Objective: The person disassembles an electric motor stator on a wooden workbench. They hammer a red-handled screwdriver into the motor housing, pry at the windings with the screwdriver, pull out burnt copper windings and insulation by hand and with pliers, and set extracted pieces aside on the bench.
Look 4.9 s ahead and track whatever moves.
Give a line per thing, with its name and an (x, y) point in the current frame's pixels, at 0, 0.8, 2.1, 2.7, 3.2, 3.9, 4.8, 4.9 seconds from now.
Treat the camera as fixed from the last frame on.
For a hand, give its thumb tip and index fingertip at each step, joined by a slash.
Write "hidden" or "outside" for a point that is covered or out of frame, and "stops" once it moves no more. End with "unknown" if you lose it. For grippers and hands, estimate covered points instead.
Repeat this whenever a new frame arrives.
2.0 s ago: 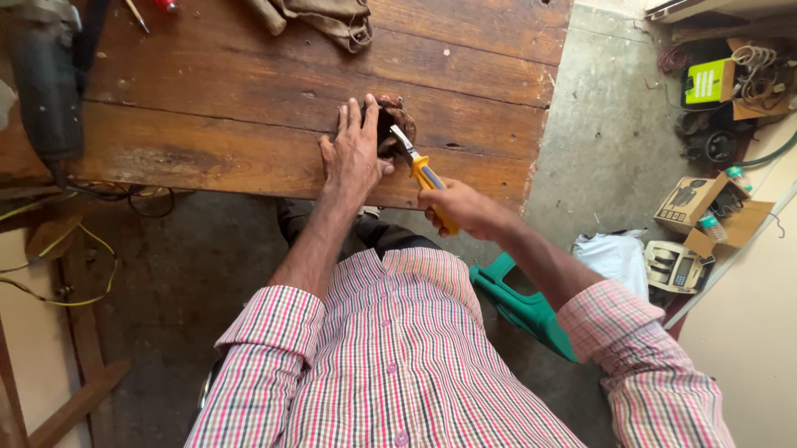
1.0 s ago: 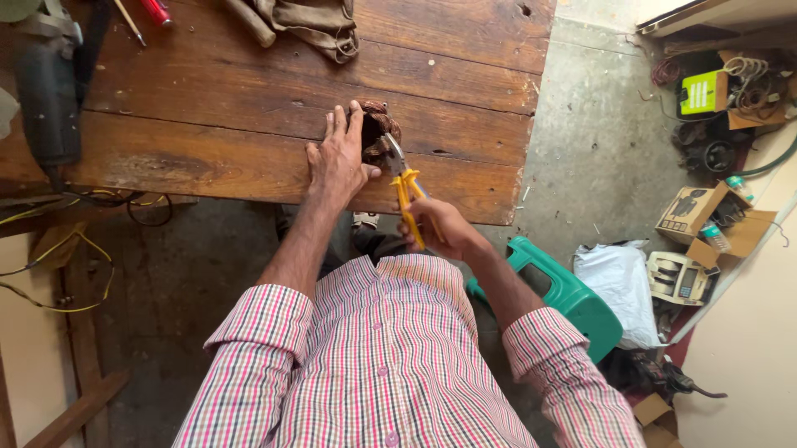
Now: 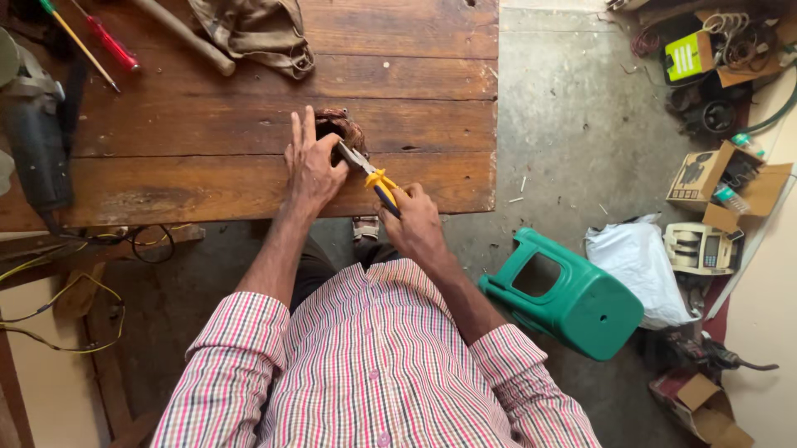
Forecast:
yellow-handled pliers: (375, 179) (339, 199) (367, 168) (377, 165) (371, 163) (366, 177) (430, 144) (430, 144)
motor stator with copper windings: (339, 139) (334, 141) (336, 112) stops
twisted copper wire bundle: hidden hidden hidden hidden hidden (307, 145) (310, 125) (311, 123)
left hand: (345, 157)/(338, 144) (329, 142)/(318, 143) (336, 130)/(321, 125) (339, 138)/(318, 123) (334, 134)/(323, 130) (322, 141)/(311, 142) (325, 132)/(331, 133) (327, 133)/(333, 134)
right hand: (381, 208)/(390, 196) (355, 220)/(330, 218) (367, 189)/(373, 191) (383, 189)/(396, 192) (378, 184)/(370, 188) (366, 204)/(368, 202) (349, 158)/(344, 132) (355, 156)/(351, 135)

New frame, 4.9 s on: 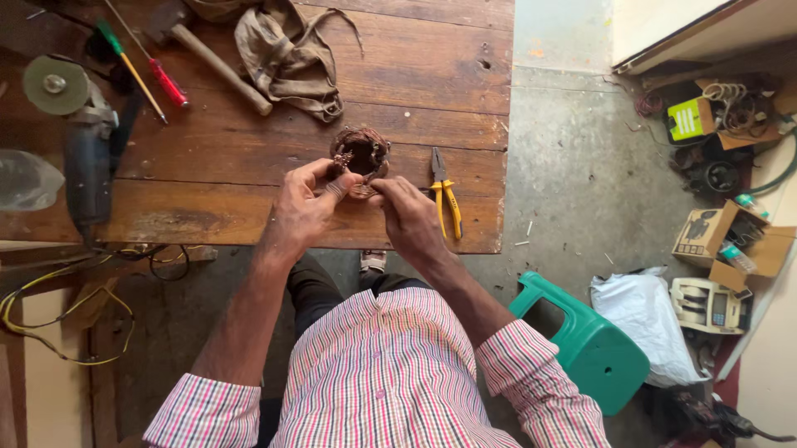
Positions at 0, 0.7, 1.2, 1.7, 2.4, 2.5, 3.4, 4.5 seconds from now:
twisted copper wire bundle: (340, 167) (345, 169) (334, 159) (344, 170) (334, 160) (345, 167) (363, 191) (379, 229)
left hand: (353, 176)/(358, 177) (361, 157)/(368, 160) (344, 152)/(350, 156) (349, 155)/(355, 165) (338, 148)/(346, 152) (336, 147)/(346, 155) (351, 215)/(350, 214) (369, 247)/(369, 265)
right hand: (376, 198)/(374, 179) (384, 197)/(388, 180) (377, 206)/(393, 171) (363, 209)/(378, 170) (365, 203)/(374, 181) (366, 198)/(375, 177) (387, 197)/(378, 182) (409, 222)/(407, 205)

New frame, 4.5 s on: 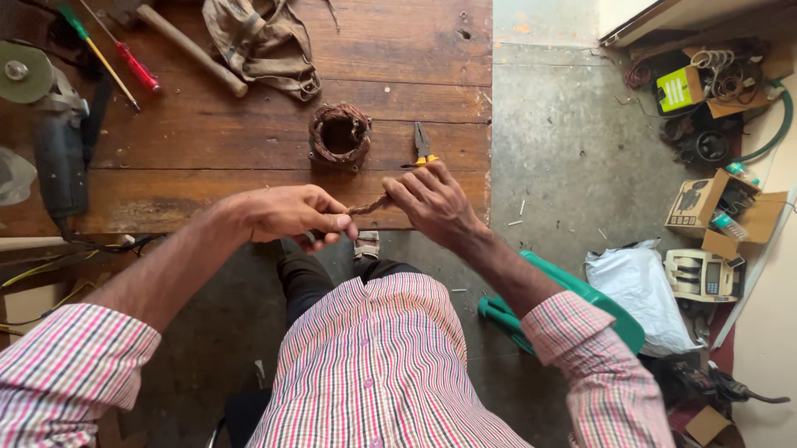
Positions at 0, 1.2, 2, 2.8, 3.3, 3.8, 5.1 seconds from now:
motor stator with copper windings: (339, 136) (339, 136) (339, 136) (342, 131) (346, 157) (338, 157) (338, 157)
red-handled screwdriver: (121, 47) (121, 47) (121, 47) (121, 47) (121, 47) (121, 47) (294, 131)
twisted copper wire bundle: (365, 208) (349, 213) (174, 138) stops
left hand: (352, 222)/(353, 241) (301, 204)/(304, 190) (355, 195)/(356, 180) (365, 129)/(355, 131) (364, 171)/(352, 166) (190, 102)/(183, 110) (321, 188)/(306, 178)
right hand: (392, 196)/(388, 178) (380, 219)/(382, 233) (425, 178)/(403, 164) (434, 249)/(442, 236) (432, 237)/(438, 222) (478, 280)/(474, 281) (374, 197)/(370, 190)

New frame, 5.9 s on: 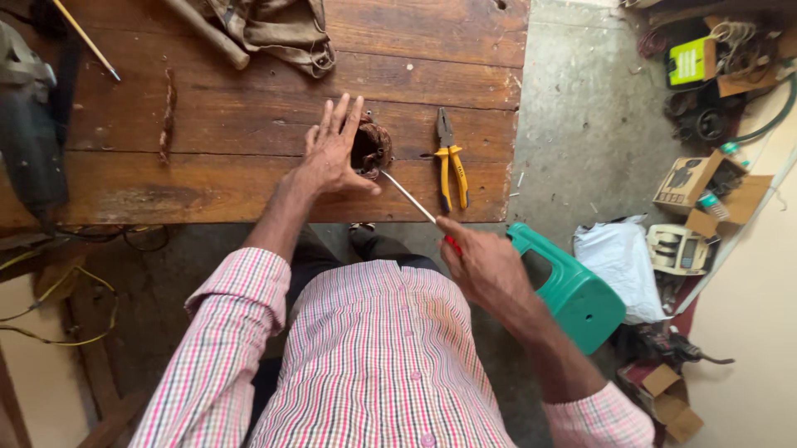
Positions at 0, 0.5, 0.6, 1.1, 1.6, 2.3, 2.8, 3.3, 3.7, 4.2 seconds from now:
motor stator with copper windings: (367, 148) (369, 149) (369, 149) (366, 151) (364, 161) (369, 154) (371, 153) (372, 153) (380, 179) (388, 195)
red-handled screwdriver: (425, 212) (414, 199) (412, 198) (397, 209) (372, 218) (421, 205) (418, 214) (415, 221) (405, 242) (396, 251)
left hand: (375, 199)/(359, 99) (377, 200)/(362, 104) (377, 200)/(362, 105) (366, 201)/(359, 107) (355, 214)/(364, 121) (366, 204)/(376, 115) (391, 176)/(391, 128) (365, 202)/(375, 111) (371, 217)/(379, 140) (374, 239)/(390, 159)
right hand: (440, 244)/(442, 222) (429, 227)/(430, 209) (426, 224)/(430, 211) (408, 239)/(419, 243) (372, 241)/(379, 248) (439, 232)/(448, 222) (321, 96)/(348, 122) (442, 252)/(443, 262) (412, 276)/(419, 285) (398, 265)/(406, 278)

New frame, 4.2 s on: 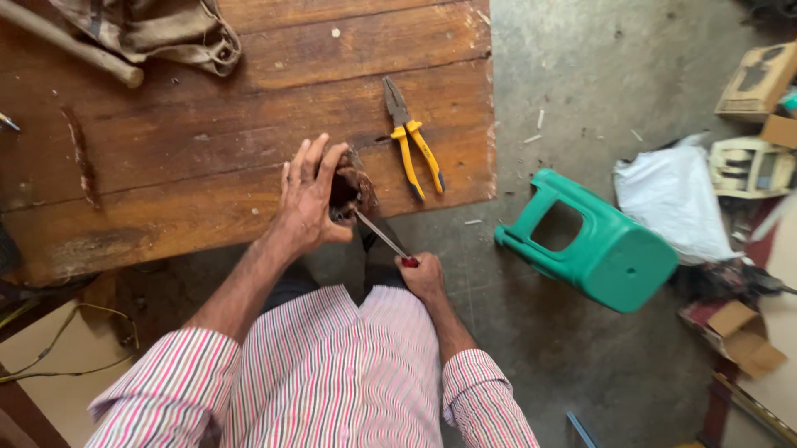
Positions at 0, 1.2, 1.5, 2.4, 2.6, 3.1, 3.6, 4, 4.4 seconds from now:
yellow-handled pliers: (407, 133) (407, 133) (407, 133) (407, 133) (407, 133) (407, 133) (407, 133) (407, 125) (347, 221)
motor stator with copper windings: (349, 190) (349, 190) (349, 190) (346, 191) (348, 186) (331, 178) (292, 162) stops
red-handled screwdriver: (386, 239) (397, 258) (391, 259) (369, 232) (395, 237) (476, 198) (424, 79) (413, 78) (413, 78)
left hand: (347, 239)/(341, 147) (347, 239)/(348, 145) (346, 241)/(348, 145) (341, 240)/(346, 144) (359, 229)/(345, 137) (339, 189)/(320, 133) (308, 190)/(284, 154) (308, 169)/(301, 171) (260, 168)/(236, 154)
right hand: (391, 254)/(404, 264) (417, 301)/(431, 310) (408, 303)/(426, 319) (361, 232)/(364, 231) (407, 249)/(414, 250) (476, 223)/(490, 234) (438, 130)/(456, 107) (406, 150)/(426, 131) (369, 225)/(366, 232)

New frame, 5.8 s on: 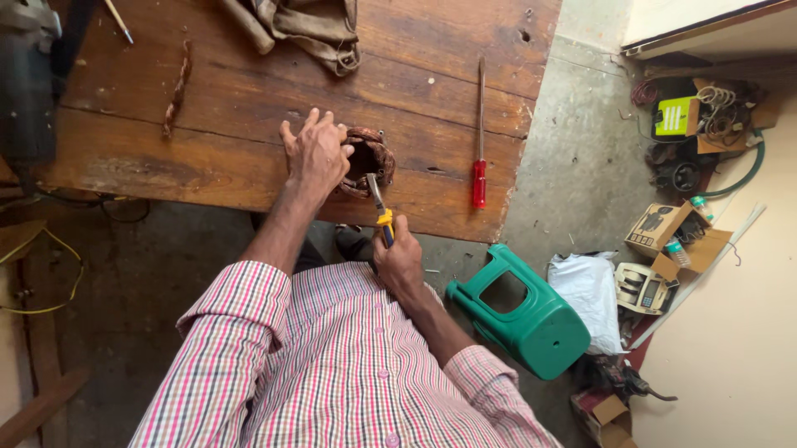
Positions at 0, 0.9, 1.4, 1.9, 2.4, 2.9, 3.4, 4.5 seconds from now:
yellow-handled pliers: (384, 218) (384, 217) (379, 216) (377, 221) (381, 208) (377, 210) (392, 206) (399, 199)
right hand: (375, 232)/(392, 231) (373, 234)/(382, 232) (368, 230)/(382, 218) (377, 228)/(360, 227) (374, 216)/(363, 222) (368, 222)/(382, 216) (386, 219)/(369, 224) (391, 213)/(411, 202)

